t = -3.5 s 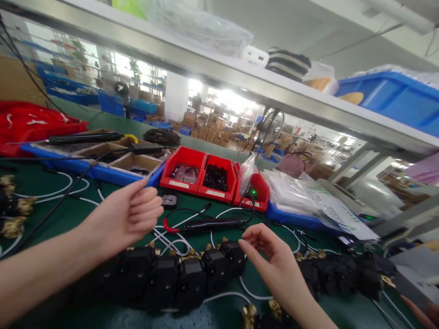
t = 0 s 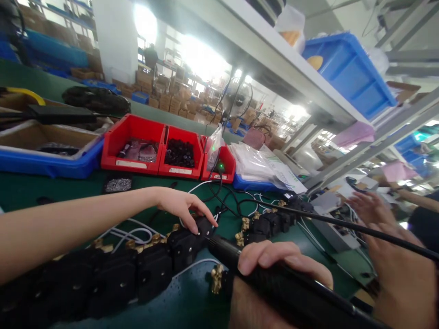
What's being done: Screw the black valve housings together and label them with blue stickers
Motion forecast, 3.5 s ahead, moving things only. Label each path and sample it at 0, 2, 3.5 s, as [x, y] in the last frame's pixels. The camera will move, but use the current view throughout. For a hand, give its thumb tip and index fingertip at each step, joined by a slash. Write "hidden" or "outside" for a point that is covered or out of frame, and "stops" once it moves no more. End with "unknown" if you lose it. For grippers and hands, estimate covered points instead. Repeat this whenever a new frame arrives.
black electric screwdriver: [285, 285] [207, 328] [199, 323]
left hand: [198, 240]/[216, 227] [172, 257]/[196, 241] [133, 299]/[161, 267]
right hand: [296, 249]/[280, 234] outside [295, 236]/[291, 233]

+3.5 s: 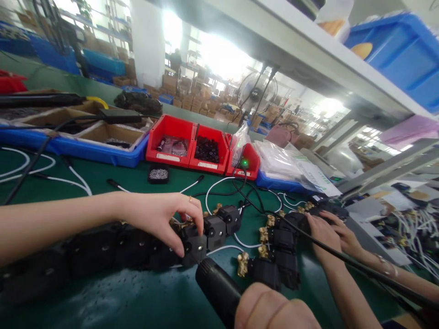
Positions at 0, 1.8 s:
black electric screwdriver: [226, 296] [198, 308]
left hand: [183, 258]/[202, 239] [137, 272]/[178, 242]
right hand: [328, 234]/[322, 232] [314, 241]/[300, 230]

